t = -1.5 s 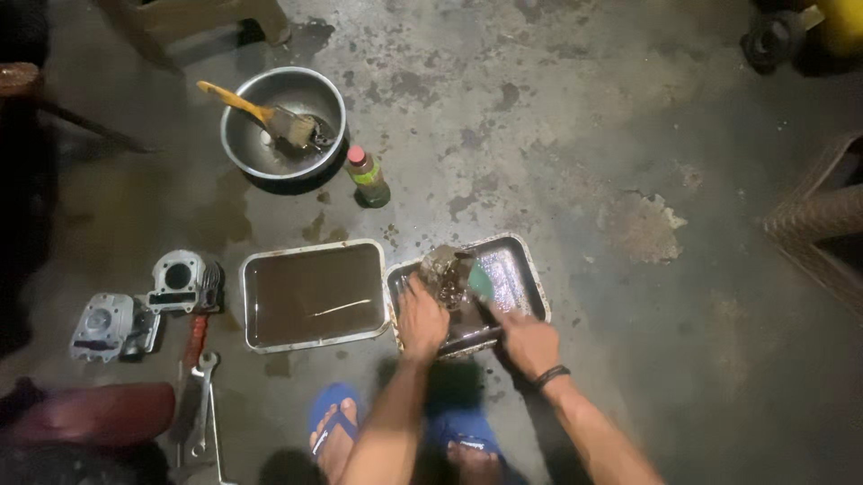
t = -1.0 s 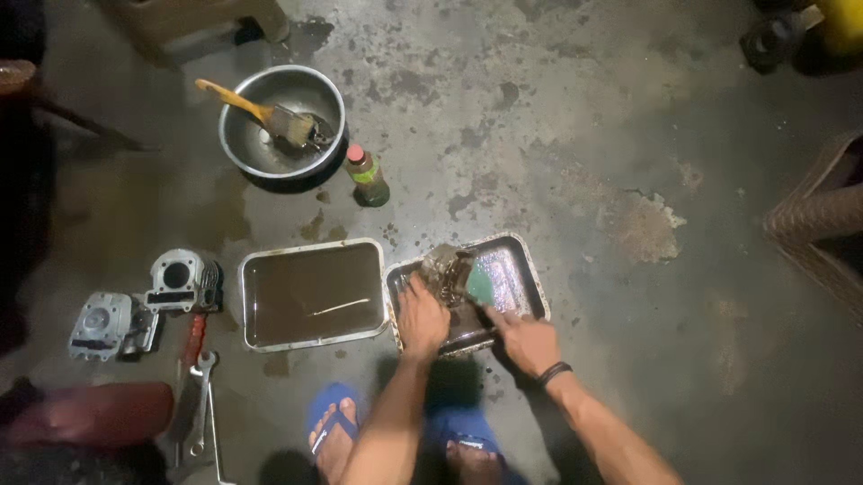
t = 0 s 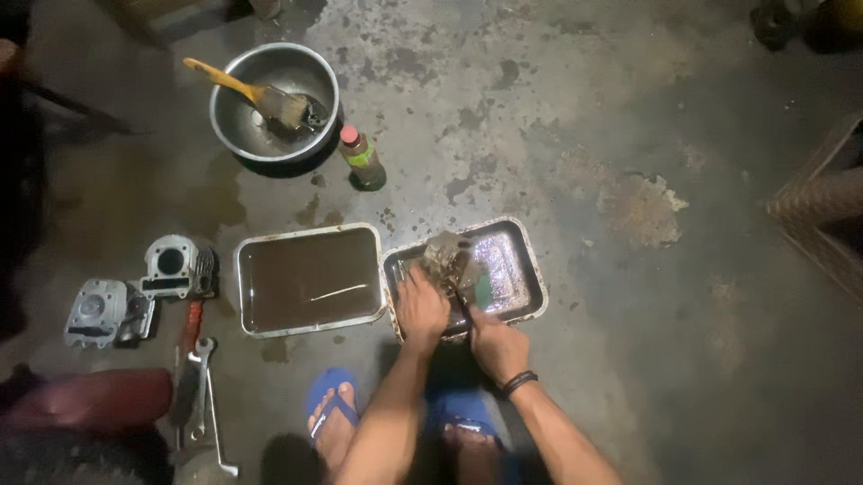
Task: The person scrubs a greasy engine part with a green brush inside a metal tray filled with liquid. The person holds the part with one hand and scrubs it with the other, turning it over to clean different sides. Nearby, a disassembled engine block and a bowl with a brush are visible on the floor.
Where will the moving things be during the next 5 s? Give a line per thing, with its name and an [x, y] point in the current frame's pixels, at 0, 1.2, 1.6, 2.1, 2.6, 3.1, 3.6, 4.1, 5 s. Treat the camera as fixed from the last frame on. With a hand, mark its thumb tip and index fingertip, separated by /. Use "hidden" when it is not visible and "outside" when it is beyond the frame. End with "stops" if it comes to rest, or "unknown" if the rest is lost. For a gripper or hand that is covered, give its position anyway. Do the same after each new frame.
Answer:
greasy metal engine cover: [445, 264] [443, 262] [440, 257] [433, 289] [437, 277] [439, 298] [438, 300] [437, 301] [436, 308]
small scrub brush: [468, 303] [478, 289] [487, 293] [498, 296] [499, 287] [472, 275] [469, 286] [460, 275] [454, 279]
left hand: [439, 294]/[418, 271] [435, 291]/[416, 259] [433, 270]/[415, 253] [424, 285]/[408, 266] [407, 262]/[407, 270] [409, 307]/[405, 308] [405, 299]/[401, 300] [405, 307]/[402, 307] [409, 308]/[407, 317]
right hand: [474, 325]/[470, 310] [503, 311]/[485, 293] [505, 315]/[490, 295] [512, 318]/[511, 309] [520, 304]/[511, 288] [485, 294]/[474, 285] [481, 296]/[474, 294] [470, 287]/[464, 284] [453, 302]/[465, 302]

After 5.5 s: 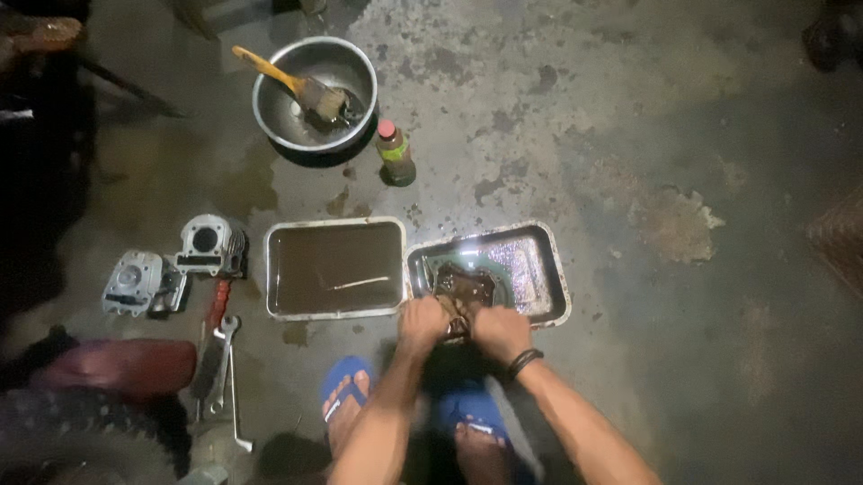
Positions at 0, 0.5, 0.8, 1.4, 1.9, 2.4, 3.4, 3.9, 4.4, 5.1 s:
small scrub brush: [465, 311] [462, 303] [467, 296] [471, 292] [470, 294] [477, 277] [470, 301] [516, 306] [526, 317] [496, 303]
left hand: [441, 312]/[438, 321] [433, 300]/[425, 291] [436, 305]/[425, 287] [434, 302]/[429, 274] [434, 305]/[429, 275] [438, 302]/[432, 272] [437, 306]/[434, 277] [439, 293]/[430, 288] [449, 296]/[437, 274] [449, 295]/[437, 252]
right hand: [473, 319]/[477, 328] [459, 309]/[477, 321] [479, 311]/[485, 319] [480, 304]/[483, 312] [488, 304]/[491, 310] [493, 291]/[499, 302] [481, 311]/[483, 309] [535, 330]/[536, 326] [542, 336]/[541, 323] [508, 327]/[504, 310]

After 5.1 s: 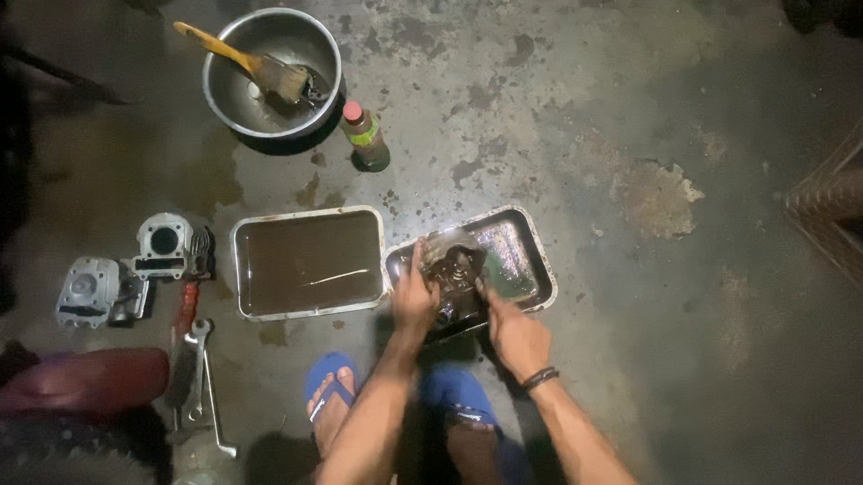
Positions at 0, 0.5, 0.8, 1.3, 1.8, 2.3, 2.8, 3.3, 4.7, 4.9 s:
small scrub brush: [480, 290] [471, 301] [469, 303] [488, 291] [471, 294] [472, 283] [488, 275] [485, 272] [487, 278] [480, 286]
left hand: [432, 284]/[417, 241] [430, 290]/[410, 244] [426, 294]/[409, 254] [439, 295]/[420, 263] [428, 306]/[417, 258] [436, 307]/[423, 260] [432, 307]/[418, 259] [438, 309]/[421, 263] [436, 310]/[422, 266] [440, 312]/[424, 270]
right hand: [493, 314]/[489, 297] [490, 332]/[486, 315] [487, 334]/[483, 319] [503, 299]/[502, 294] [478, 298]/[485, 299] [481, 286]/[489, 287] [498, 277]/[509, 278] [493, 282]/[501, 274] [495, 284]/[511, 279] [485, 290]/[498, 287]

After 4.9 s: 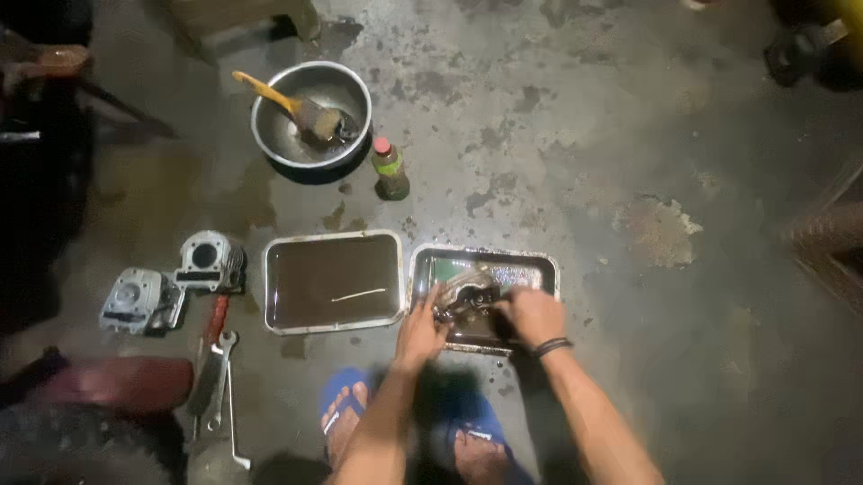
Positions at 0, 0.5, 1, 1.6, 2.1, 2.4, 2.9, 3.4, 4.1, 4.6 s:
greasy metal engine cover: [467, 296] [466, 293] [465, 296] [464, 295] [467, 297] [469, 291] [445, 280] [454, 281] [461, 273] [461, 279]
small scrub brush: [491, 303] [503, 308] [494, 316] [501, 312] [485, 325] [539, 311] [534, 315] [484, 317] [493, 306] [483, 318]
left hand: [452, 326]/[438, 286] [453, 324]/[438, 282] [449, 324]/[434, 282] [448, 323]/[435, 281] [453, 324]/[436, 281] [464, 293]/[444, 268] [445, 288]/[431, 270] [450, 290]/[433, 275] [462, 270]/[440, 252] [460, 282]/[435, 266]
right hand: [495, 307]/[508, 305] [519, 311]/[530, 310] [509, 320]/[518, 324] [511, 319]/[520, 323] [495, 330]/[504, 329] [562, 326]/[573, 328] [552, 325]/[564, 328] [497, 340]/[497, 335] [513, 330]/[511, 324] [495, 335]/[497, 335]

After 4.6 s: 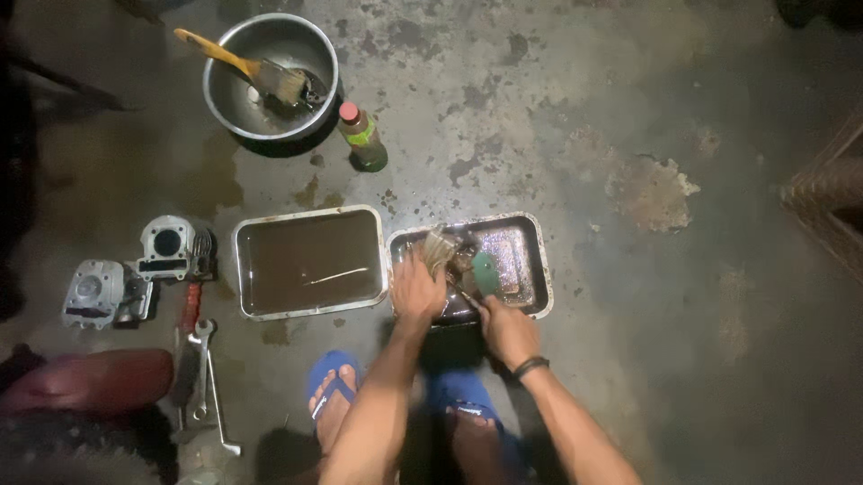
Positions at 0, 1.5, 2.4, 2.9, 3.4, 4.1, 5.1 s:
small scrub brush: [469, 299] [471, 295] [485, 279] [480, 290] [487, 290] [486, 289] [473, 294]
right hand: [482, 316]/[485, 315] [487, 308]/[489, 306] [509, 306]/[502, 292] [499, 314]/[492, 304] [501, 310]/[503, 309] [501, 309]/[505, 311] [493, 312]/[490, 306]

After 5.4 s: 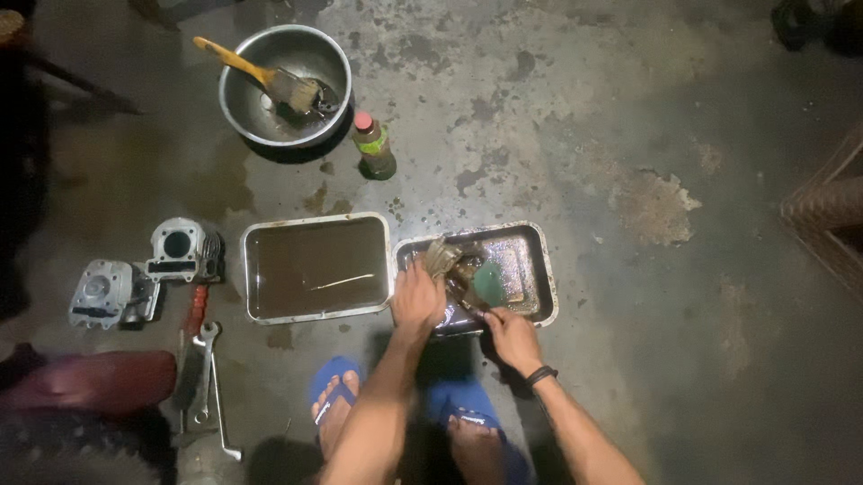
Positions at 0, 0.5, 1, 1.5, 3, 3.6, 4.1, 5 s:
greasy metal engine cover: [448, 271] [442, 274] [440, 268] [439, 269] [447, 290] [446, 287] [446, 283] [444, 279]
small scrub brush: [472, 309] [465, 321] [478, 318] [480, 306] [481, 303] [478, 305] [475, 280] [443, 285]
left hand: [440, 275]/[419, 259] [433, 281]/[409, 265] [432, 279]/[413, 267] [430, 278]/[408, 267] [420, 298]/[398, 281] [419, 301]/[404, 290] [423, 298]/[403, 284] [422, 295]/[403, 279]
right hand: [488, 315]/[491, 313] [481, 327]/[479, 327] [491, 325]/[492, 323] [502, 318]/[502, 320] [492, 337]/[495, 313] [488, 343]/[486, 319] [483, 306]/[483, 288] [453, 317]/[453, 292]

